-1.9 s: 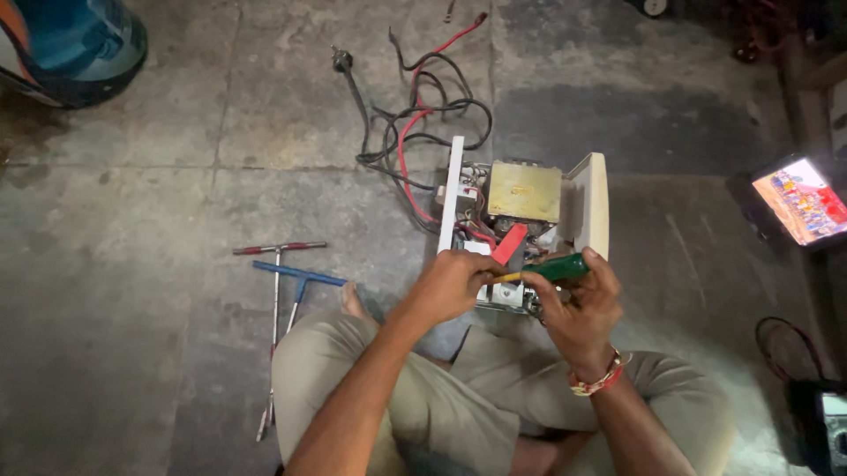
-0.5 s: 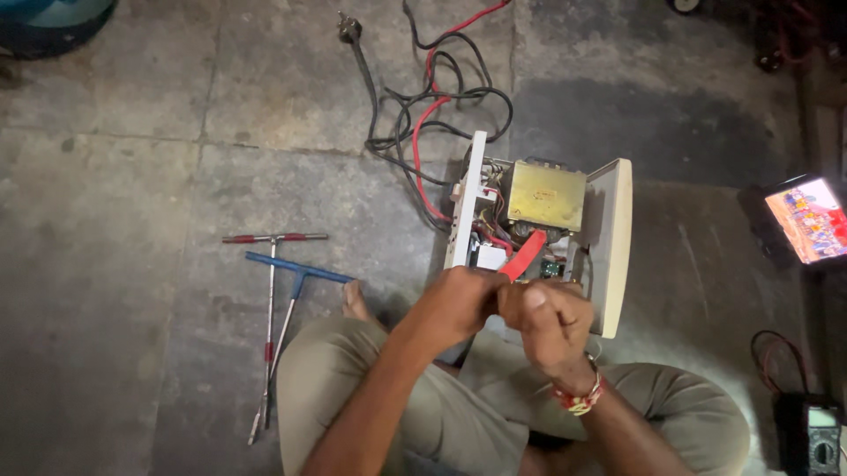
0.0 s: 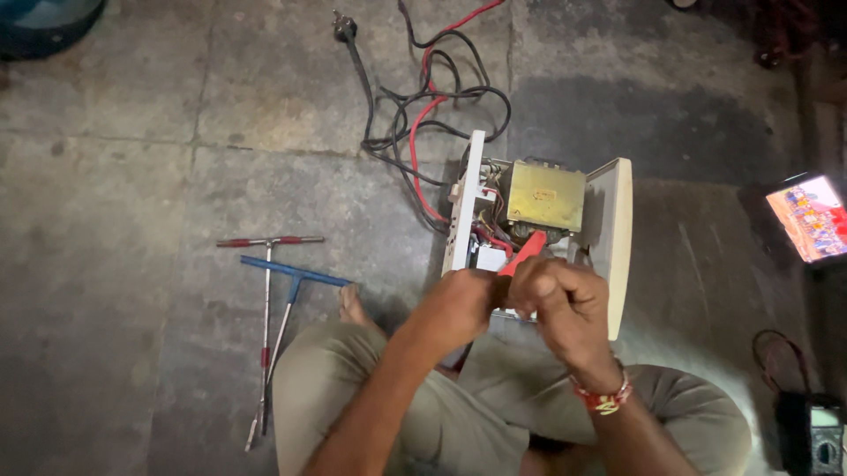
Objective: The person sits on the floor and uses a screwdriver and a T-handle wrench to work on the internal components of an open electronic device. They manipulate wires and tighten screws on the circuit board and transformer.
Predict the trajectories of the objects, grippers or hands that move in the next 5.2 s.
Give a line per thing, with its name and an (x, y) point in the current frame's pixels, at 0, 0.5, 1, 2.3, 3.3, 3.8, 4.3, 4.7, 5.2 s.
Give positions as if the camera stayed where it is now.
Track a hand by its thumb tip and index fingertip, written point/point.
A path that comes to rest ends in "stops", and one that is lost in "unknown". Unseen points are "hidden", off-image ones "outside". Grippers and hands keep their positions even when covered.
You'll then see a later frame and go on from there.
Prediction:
green-handled screwdriver: hidden hidden hidden (665, 258) (720, 339) stops
blue T-handle wrench: (296, 276) (296, 276) (296, 276) (290, 279) (82, 127) (643, 289) (618, 273) (602, 269) (601, 273)
left hand: (491, 300)/(510, 293) (484, 302)/(508, 289) (494, 295)/(500, 291) (262, 336)/(257, 324) (240, 272)/(228, 250) (581, 308)/(584, 298) (551, 297)/(566, 298) (547, 291)/(558, 285) (543, 299)/(554, 299)
right hand: (543, 280)/(535, 309) (532, 282)/(530, 319) (540, 285)/(545, 318) (670, 254)/(696, 249) (786, 307)/(780, 284) (749, 407)/(748, 254) (641, 312)/(688, 229) (621, 305)/(665, 240) (655, 317)/(659, 299)

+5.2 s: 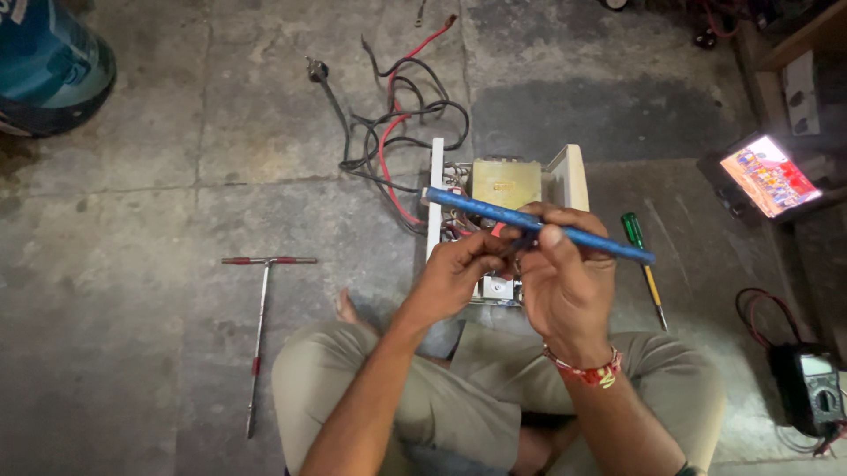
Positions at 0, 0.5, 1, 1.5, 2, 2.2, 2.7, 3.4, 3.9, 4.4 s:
blue T-handle wrench: (537, 226) (509, 285) (508, 288) (502, 284) (503, 284) (495, 273) (496, 285) (507, 304) (509, 305) (502, 306)
left hand: (496, 261)/(505, 259) (489, 350)/(507, 226) (500, 277)/(526, 250) (492, 273)/(519, 252) (508, 282)/(526, 266) (547, 308)/(490, 222) (492, 275)/(516, 255) (509, 306)/(506, 286) (502, 314)/(516, 295) (499, 320)/(538, 301)
right hand: (557, 235)/(555, 219) (544, 254)/(501, 286) (522, 243)/(487, 279) (512, 239)/(492, 273) (497, 234)/(487, 283) (498, 222)/(476, 271) (473, 292)/(464, 279) (479, 312)/(468, 294) stops

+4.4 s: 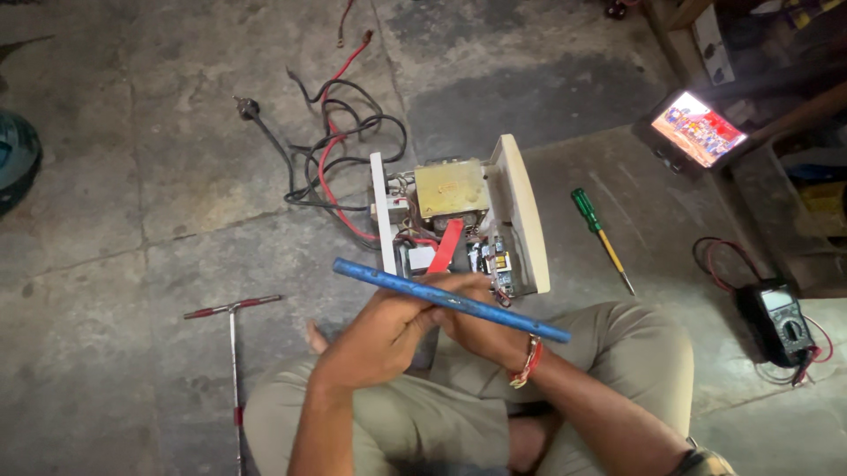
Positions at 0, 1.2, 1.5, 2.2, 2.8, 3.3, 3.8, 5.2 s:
blue T-handle wrench: (451, 301) (440, 300) (440, 292) (451, 297) (448, 302) (489, 271) (507, 256) (616, 212)
left hand: (441, 316)/(472, 289) (446, 318)/(457, 274) (434, 301)/(437, 277) (446, 313)/(451, 279) (446, 307)/(448, 286) (403, 292)/(405, 260) (417, 296)/(418, 288) (302, 234)/(302, 232)
right hand: (438, 315)/(427, 295) (434, 314)/(421, 297) (437, 306)/(421, 276) (428, 309)/(420, 290) (429, 312)/(416, 290) (435, 298)/(428, 292) (437, 291)/(437, 290) (483, 257)/(478, 254)

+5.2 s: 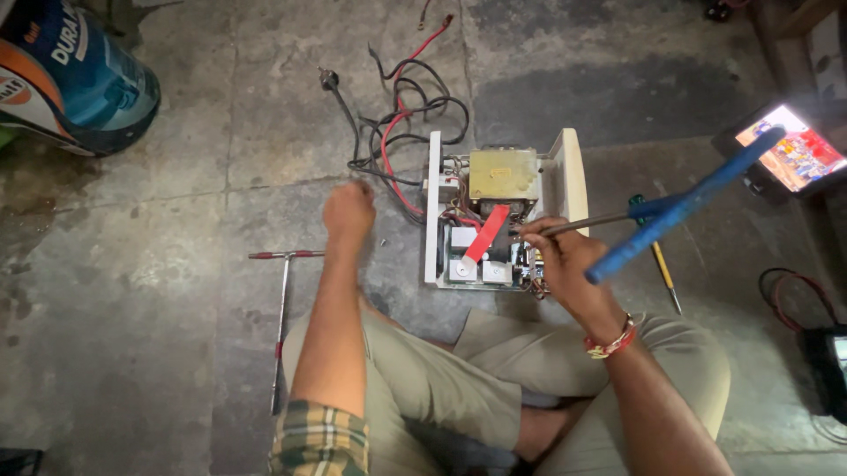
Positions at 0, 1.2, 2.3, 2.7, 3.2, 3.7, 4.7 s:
blue T-handle wrench: (683, 206) (594, 230) (552, 231) (545, 244) (535, 242) (516, 226) (542, 274)
left hand: (366, 196)/(367, 194) (509, 259)/(529, 176) (550, 219)/(597, 190) (558, 228)/(578, 220) (554, 255)/(591, 222) (554, 236)/(573, 234) (543, 288)/(544, 245)
right hand: (531, 235)/(527, 232) (521, 269)/(512, 260) (515, 261)/(516, 233) (526, 268)/(517, 243) (519, 259)/(515, 234) (514, 268)/(513, 259) (521, 297)/(514, 269)

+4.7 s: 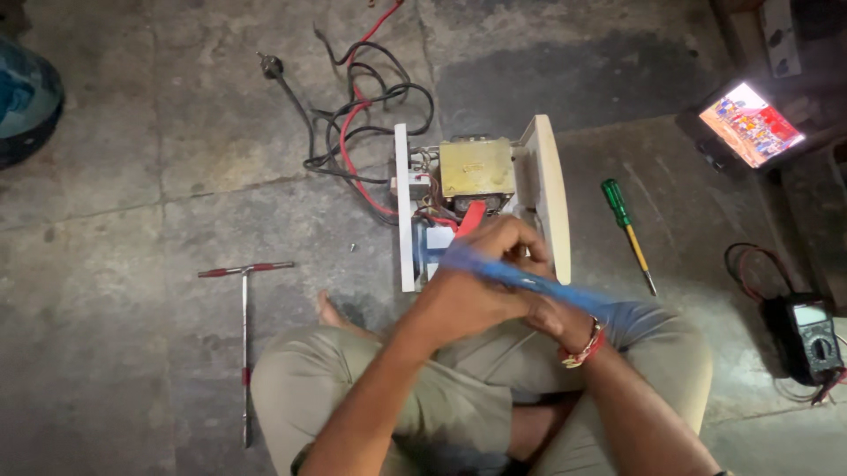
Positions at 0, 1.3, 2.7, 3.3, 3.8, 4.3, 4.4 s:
blue T-handle wrench: (527, 280) (559, 241) (554, 245) (586, 240) (638, 222) stops
left hand: (535, 304)/(533, 257) (520, 266)/(543, 234) (489, 287)/(501, 212) (472, 277)/(475, 267) (481, 274)/(474, 270) (470, 278)/(474, 269) (474, 277)/(473, 271)
right hand: (502, 301)/(494, 272) (502, 276)/(495, 262) (488, 279)/(485, 265) (488, 272)/(493, 267) (507, 259)/(513, 254) stops

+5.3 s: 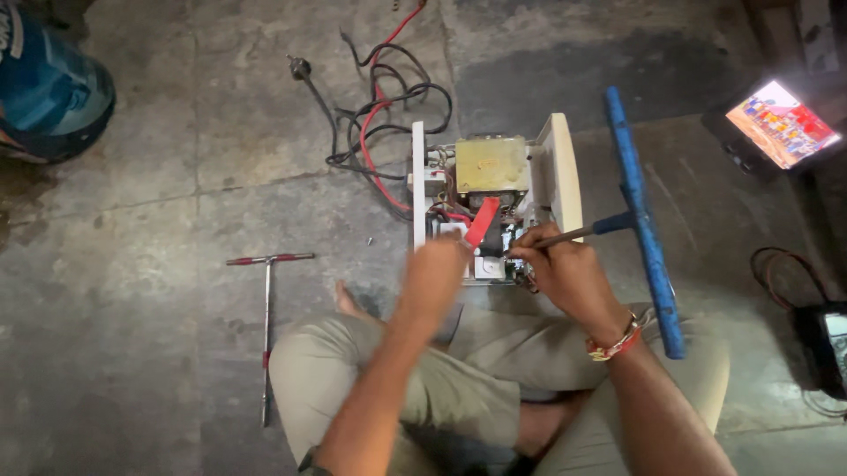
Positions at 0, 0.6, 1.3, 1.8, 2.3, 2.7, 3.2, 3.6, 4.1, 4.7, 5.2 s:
blue T-handle wrench: (641, 218) (645, 228) (671, 225) (694, 218) (701, 212) (702, 212) (690, 205) (641, 238) (519, 219) (478, 158) (506, 172)
flat red transformer lead: (482, 225) (482, 225) (483, 226) (483, 226) (487, 204) (487, 204) (487, 204) (487, 204) (487, 204) hidden hidden
flat black transformer lead: (492, 239) (492, 239) (492, 239) (492, 239) (492, 239) (494, 237) (492, 221) (495, 221) hidden hidden hidden
left hand: (460, 251)/(455, 244) (340, 208)/(341, 210) (486, 267)/(462, 249) (474, 216)/(468, 218) (462, 223)/(470, 213) (487, 252)/(483, 240) (475, 225)/(470, 198) (438, 218)/(445, 190) (414, 182)/(418, 166) (430, 207)/(435, 170) (473, 208)/(463, 169)
right hand: (519, 248)/(525, 244) (520, 245)/(525, 240) (531, 238)/(539, 232) (545, 232)/(553, 227) (550, 230)/(559, 227) (551, 229)/(559, 223) (549, 229)/(557, 223) (516, 251)/(523, 245) (472, 234)/(474, 224) (459, 190)/(473, 173) (478, 201)/(494, 195)

